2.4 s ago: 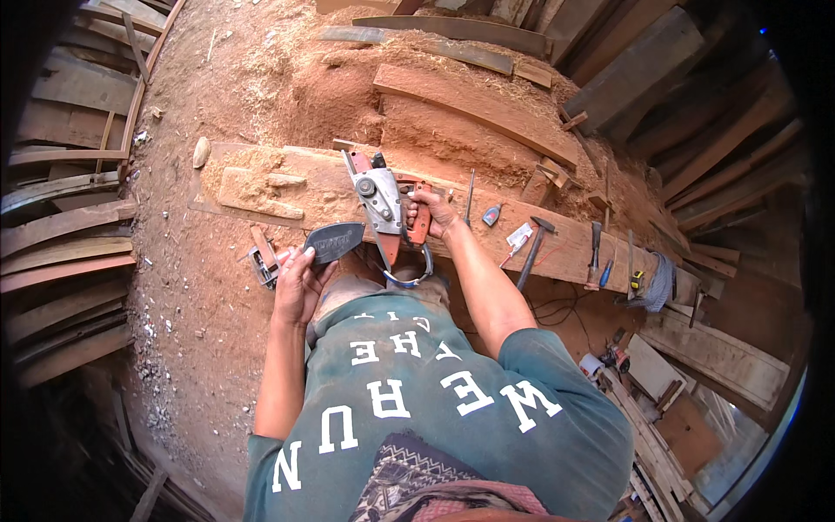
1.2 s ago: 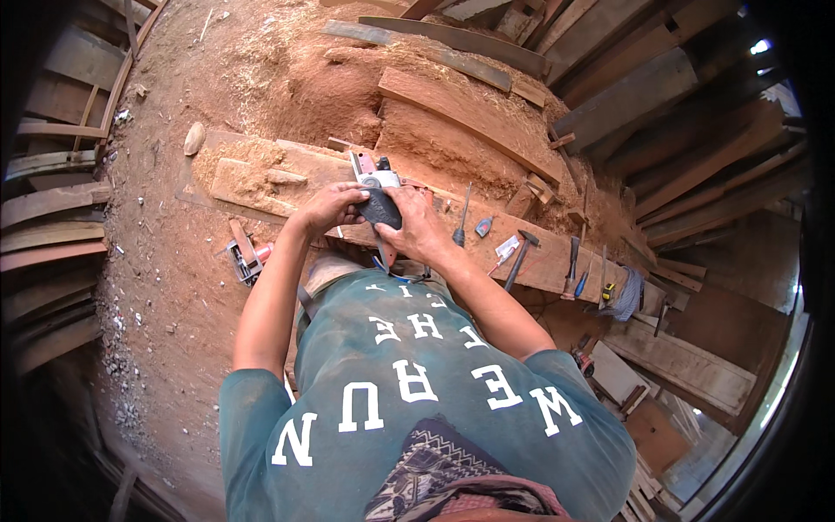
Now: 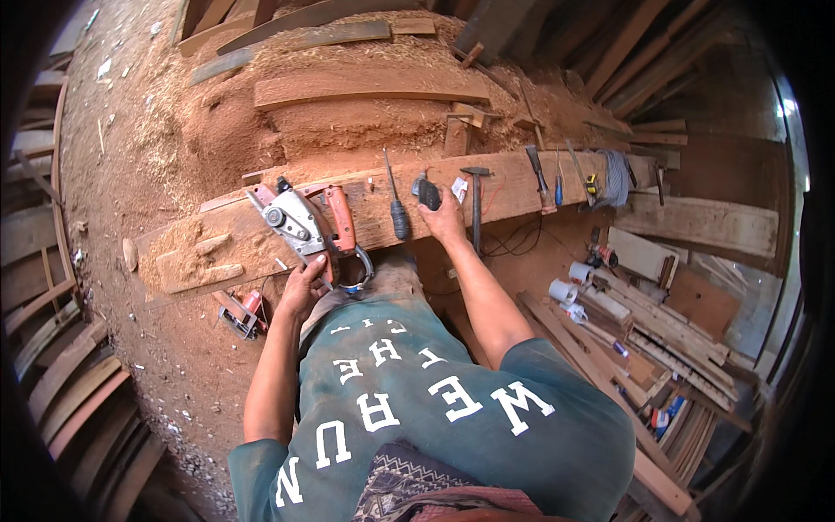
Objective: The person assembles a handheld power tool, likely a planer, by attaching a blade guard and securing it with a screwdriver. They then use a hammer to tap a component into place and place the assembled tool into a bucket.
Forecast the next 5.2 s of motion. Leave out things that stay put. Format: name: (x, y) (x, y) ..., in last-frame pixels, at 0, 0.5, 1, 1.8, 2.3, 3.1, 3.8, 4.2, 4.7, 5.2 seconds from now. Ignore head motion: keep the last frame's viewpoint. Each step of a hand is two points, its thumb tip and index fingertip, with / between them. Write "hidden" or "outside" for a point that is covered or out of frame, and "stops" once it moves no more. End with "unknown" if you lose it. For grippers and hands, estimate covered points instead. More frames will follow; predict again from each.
red and silver electric planer: (307, 224) (299, 224) (302, 220) (305, 211) (300, 208) (297, 211) (299, 208) (304, 211) (304, 216) (299, 202)
black plastic belt cover: (428, 194) (455, 188) stops
small oil bottle: (419, 184) (419, 184) (416, 182) (310, 196) (289, 202) hidden hidden (306, 194) (418, 190) (427, 198)
left hand: (321, 258)/(323, 255) (307, 258)/(315, 250) (312, 253)/(323, 247) (313, 237)/(324, 242) (315, 234)/(326, 238) (316, 235)/(326, 236) (315, 233)/(325, 238) (317, 241)/(324, 244) (312, 248)/(320, 247) (297, 224)/(307, 228)
right hand: (420, 206)/(436, 187) (439, 198)/(462, 178) (408, 188)/(422, 185) (325, 193)/(318, 181) (304, 197)/(295, 187) (300, 197)/(295, 194) (300, 198)/(293, 193) (320, 190)/(317, 180) (417, 193)/(422, 186) (422, 198)/(431, 195)

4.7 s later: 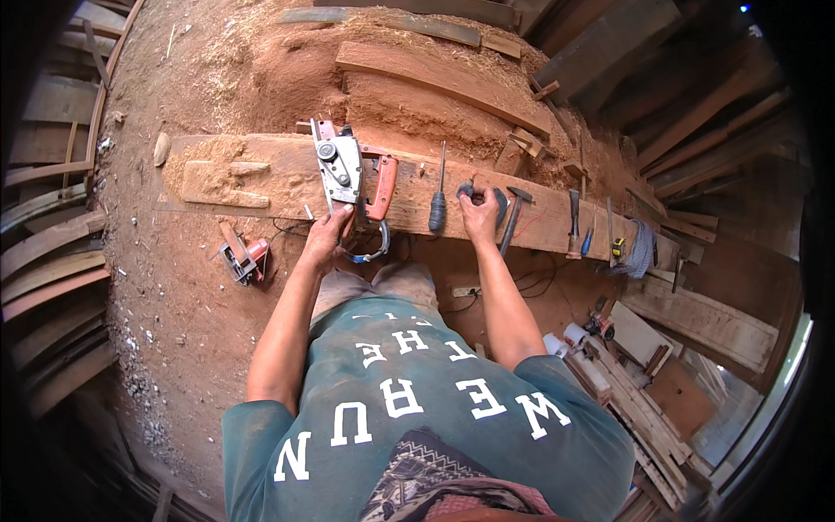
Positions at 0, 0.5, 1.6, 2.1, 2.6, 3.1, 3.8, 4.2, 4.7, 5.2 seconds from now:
red and silver electric planer: (350, 175) (352, 158) (347, 172) (341, 174) (345, 173) (343, 173) (355, 177) (353, 183) stops
black plastic belt cover: (500, 204) (500, 204) (500, 204) (500, 204) (497, 206) (495, 202) (486, 178) (335, 157) (326, 155) (326, 157)
left hand: (347, 207)/(353, 210) (343, 176)/(349, 186) (341, 204)/(350, 208) (340, 213)/(345, 216) (348, 210)/(344, 219) (350, 211)/(344, 222) (339, 207)/(346, 210) (334, 196)/(335, 185) (329, 160)/(328, 144) (334, 160)/(329, 145)
right hand: (461, 194)/(468, 190) (462, 203)/(471, 204) (464, 219)/(481, 211) (462, 225)/(473, 220) (482, 218)/(503, 215) (482, 211)/(514, 202) (476, 195)/(496, 189) (348, 179)/(372, 153) (339, 177)/(363, 157) (337, 177)/(354, 147)

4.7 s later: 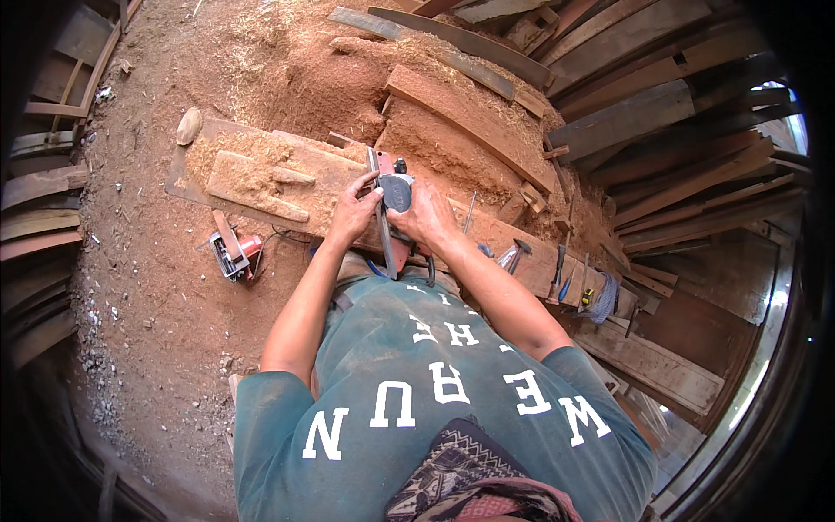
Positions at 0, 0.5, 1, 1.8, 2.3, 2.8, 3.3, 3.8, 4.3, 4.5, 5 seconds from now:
red and silver electric planer: (391, 219) (391, 218) (397, 219) (394, 214) (384, 204) (363, 208) (370, 204) (372, 205) (387, 205) (391, 208) (399, 212)
black plastic belt cover: (395, 193) (391, 194) (396, 200) (391, 199) (380, 191) (355, 195) (363, 192) (363, 192) (381, 193) (386, 193) (391, 199)
blue-handled screwdriver: (565, 288) (565, 288) (565, 288) (565, 288) (565, 288) (565, 288) (565, 288) (586, 296) (600, 229) (542, 170) (419, 145)
left hand: (381, 191)/(379, 172) (383, 190)/(377, 173) (381, 188)/(378, 169) (384, 201)/(372, 167) (371, 194)/(358, 164) (356, 190)/(350, 160) (359, 193)/(343, 163) (357, 193)/(343, 161) (375, 193)/(359, 163) (382, 192)/(369, 163) (387, 198)/(373, 169)
right hand: (393, 212)/(415, 196) (390, 211)/(409, 185) (425, 214)/(424, 204) (442, 229)/(449, 219) (489, 268)/(491, 269) (556, 298)/(553, 305) (549, 292)/(548, 295) (582, 299)/(583, 302) (603, 226)/(607, 217) (543, 178)/(551, 161) (426, 154)/(430, 131)

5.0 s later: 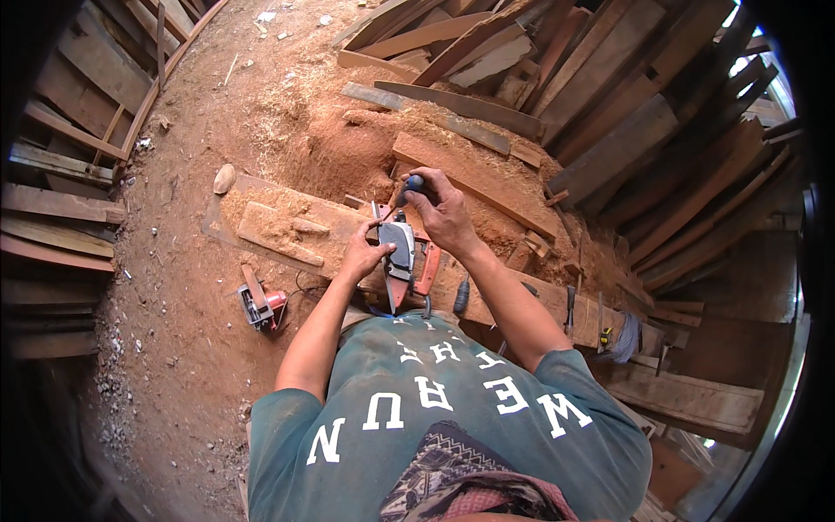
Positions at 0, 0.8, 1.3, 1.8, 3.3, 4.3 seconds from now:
blue-handled screwdriver: (408, 191) (406, 193) (385, 197) hidden (384, 196) (379, 193)
left hand: (393, 246)/(381, 221) (393, 245)/(381, 219) (395, 246)/(382, 222) (394, 244)/(381, 225) (387, 238)/(378, 217) (388, 204)/(388, 190)
right hand: (410, 194)/(412, 175) (403, 195)/(409, 170) (386, 199)/(379, 166) (377, 201)/(369, 176) (371, 197)/(358, 171) (379, 195)/(373, 168)

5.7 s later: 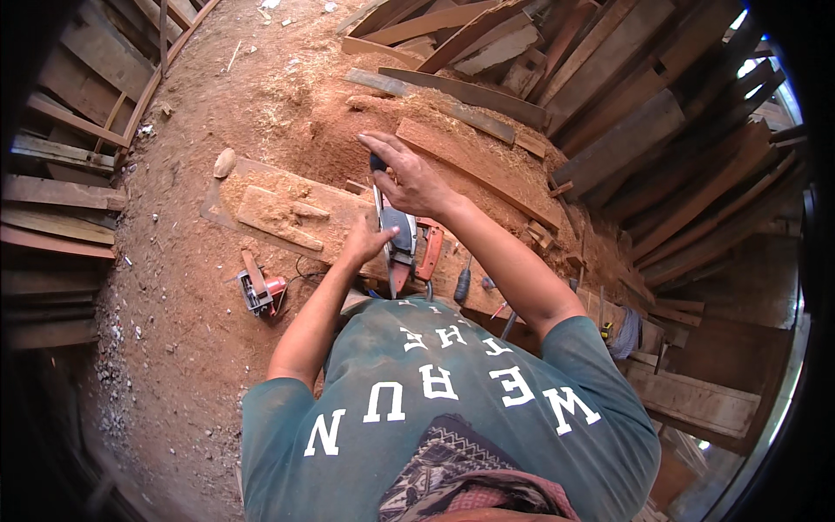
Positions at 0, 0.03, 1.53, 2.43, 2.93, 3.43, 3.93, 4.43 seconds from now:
blue-handled screwdriver: (377, 168) (377, 168) (382, 166) (384, 165) (380, 173) (390, 167) (437, 219) (436, 223)
left hand: (391, 225)/(367, 211) (393, 231)/(370, 219) (404, 240)/(382, 235) stops
right hand: (368, 173)/(362, 139) (369, 175)/(361, 142) (372, 166)/(364, 138) (378, 165)/(370, 135) (370, 175)/(364, 147) (391, 178)/(378, 148) (441, 230)/(434, 198) (439, 235)/(434, 203)

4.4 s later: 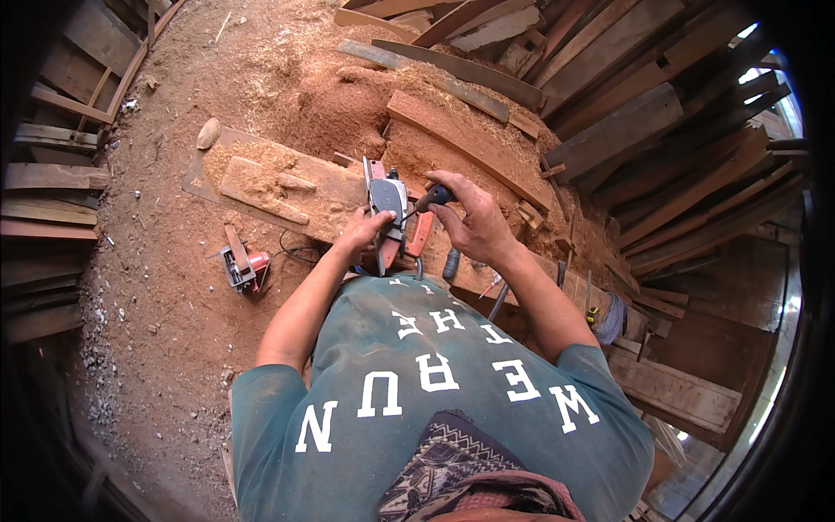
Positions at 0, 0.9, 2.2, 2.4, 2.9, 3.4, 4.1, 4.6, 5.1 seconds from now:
red and silver electric planer: (395, 215) (394, 215) (396, 233) (397, 235) (395, 236) (396, 239) (399, 228) (399, 232) (394, 217)
blue-handled screwdriver: (433, 197) (433, 195) (412, 201) (409, 192) (413, 195) (410, 193) (409, 187) (414, 185) (424, 205)
left hand: (393, 213)/(374, 209) (393, 212)/(374, 210) (401, 215)/(400, 210) (396, 212)/(400, 208) (402, 212)/(402, 206) (398, 213)/(401, 209) (397, 206)/(400, 200) (404, 209)/(406, 201) (387, 245)/(374, 250)
right hand: (435, 210)/(432, 176) (430, 207)/(429, 170) (405, 207)/(396, 166) (403, 206)/(398, 163) (404, 202)/(398, 163) (398, 199)/(391, 163) (398, 195)/(395, 160) (409, 198)/(400, 164) (427, 209)/(422, 195)

